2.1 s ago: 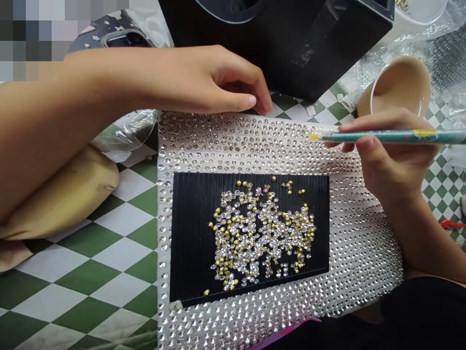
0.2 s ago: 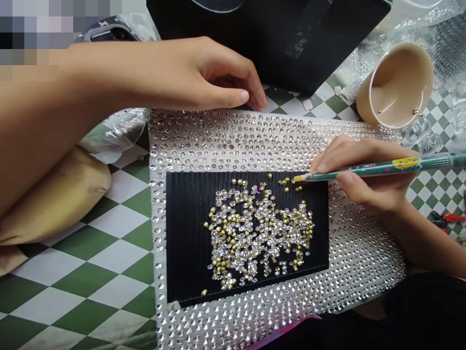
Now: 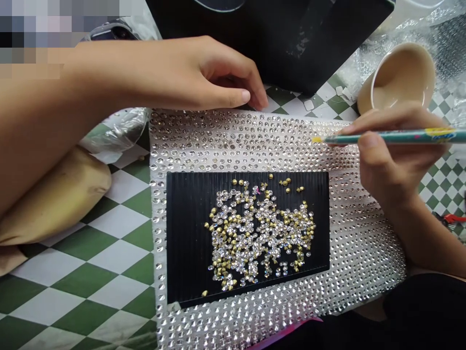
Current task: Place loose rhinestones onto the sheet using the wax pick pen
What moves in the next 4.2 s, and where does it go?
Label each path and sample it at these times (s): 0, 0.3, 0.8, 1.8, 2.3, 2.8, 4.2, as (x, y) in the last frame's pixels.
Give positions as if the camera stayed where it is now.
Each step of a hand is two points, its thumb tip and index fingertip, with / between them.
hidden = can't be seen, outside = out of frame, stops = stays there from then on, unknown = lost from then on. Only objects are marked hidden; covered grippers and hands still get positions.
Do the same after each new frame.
green wax pick pen: (390, 137) (388, 118) (390, 130) (375, 186) (377, 184) (394, 116) (383, 186)
right hand: (354, 136)/(345, 132) (347, 116)/(338, 115) (351, 134)/(343, 129) (317, 197)/(307, 193) (314, 197)/(303, 188) (353, 112)/(349, 108) (331, 192)/(326, 195)

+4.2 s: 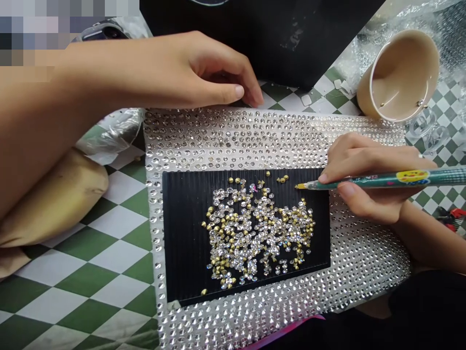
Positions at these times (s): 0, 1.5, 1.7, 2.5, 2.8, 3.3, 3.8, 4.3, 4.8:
green wax pick pen: (383, 181) (381, 183) (384, 169) (395, 120) (399, 122) (392, 179) (393, 178) (408, 126) (405, 117)
left hand: (249, 95)/(253, 106) (249, 95)/(254, 105) (248, 93)/(255, 104) (250, 95)/(255, 106) (251, 95)/(254, 105) (251, 95)/(255, 106) (253, 97)/(256, 107) (263, 96)/(254, 107) (256, 95)/(252, 106)

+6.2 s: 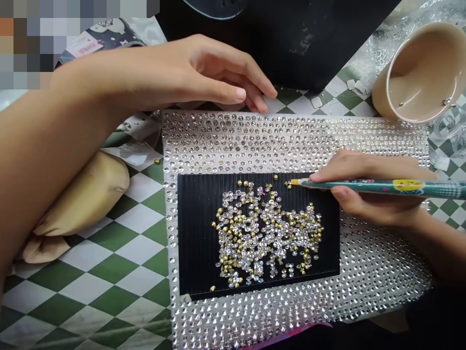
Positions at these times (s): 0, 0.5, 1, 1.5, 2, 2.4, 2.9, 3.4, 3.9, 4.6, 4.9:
green wax pick pen: (382, 186) (383, 187) (412, 139) (418, 123) (402, 166) (377, 191) (396, 153) (411, 121) (414, 123) (422, 128) (422, 129)
right hand: (324, 189)/(310, 189) (324, 191)/(308, 192) (384, 139)/(377, 124) (372, 124)/(359, 119) (357, 165)/(341, 157) (316, 196)/(302, 189) unknown

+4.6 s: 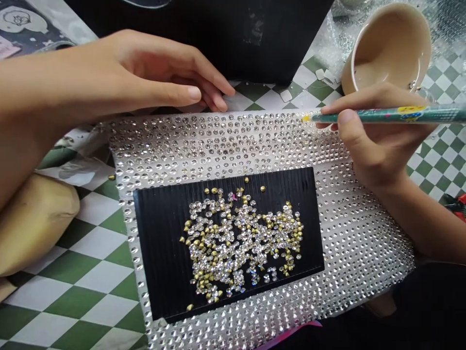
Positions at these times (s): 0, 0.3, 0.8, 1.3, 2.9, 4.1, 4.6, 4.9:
green wax pick pen: (386, 116) (386, 117) (388, 118) (356, 181) hidden (345, 173) (339, 177) (343, 176)
right hand: (338, 114)/(325, 115) (335, 117)/(322, 117) (337, 118)/(321, 117) (302, 188)/(283, 197) unknown

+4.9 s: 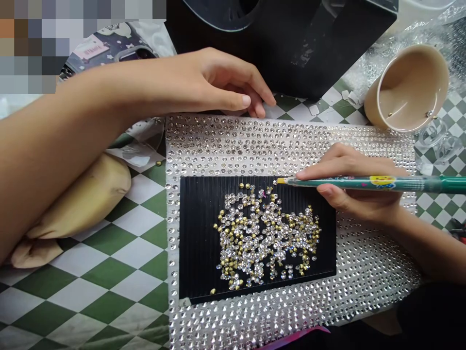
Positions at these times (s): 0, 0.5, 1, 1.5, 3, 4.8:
green wax pick pen: (373, 183) (363, 187) (454, 125) (413, 131) (412, 194) (410, 160)
right hand: (311, 191)/(297, 183) (307, 192)/(294, 188) (388, 122)/(374, 115) (363, 129)/(351, 125) (358, 195)/(351, 191) (376, 156)/(368, 153)

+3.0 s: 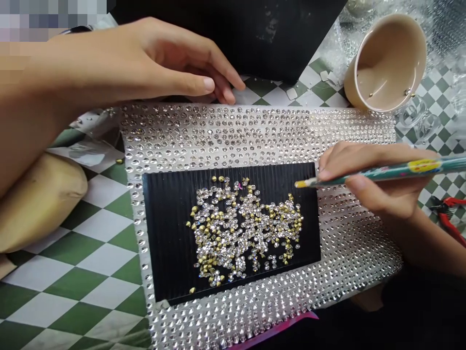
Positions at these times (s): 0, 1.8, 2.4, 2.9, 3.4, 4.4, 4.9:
green wax pick pen: (383, 173) (382, 139) (387, 115) (369, 191) (367, 201) (372, 150) (356, 201)
right hand: (334, 180)/(323, 175) (351, 138)/(341, 134) (350, 110)/(340, 108) (321, 206)/(309, 209) (314, 212)/(301, 212) (339, 157)/(326, 148) (305, 212)/(287, 206)

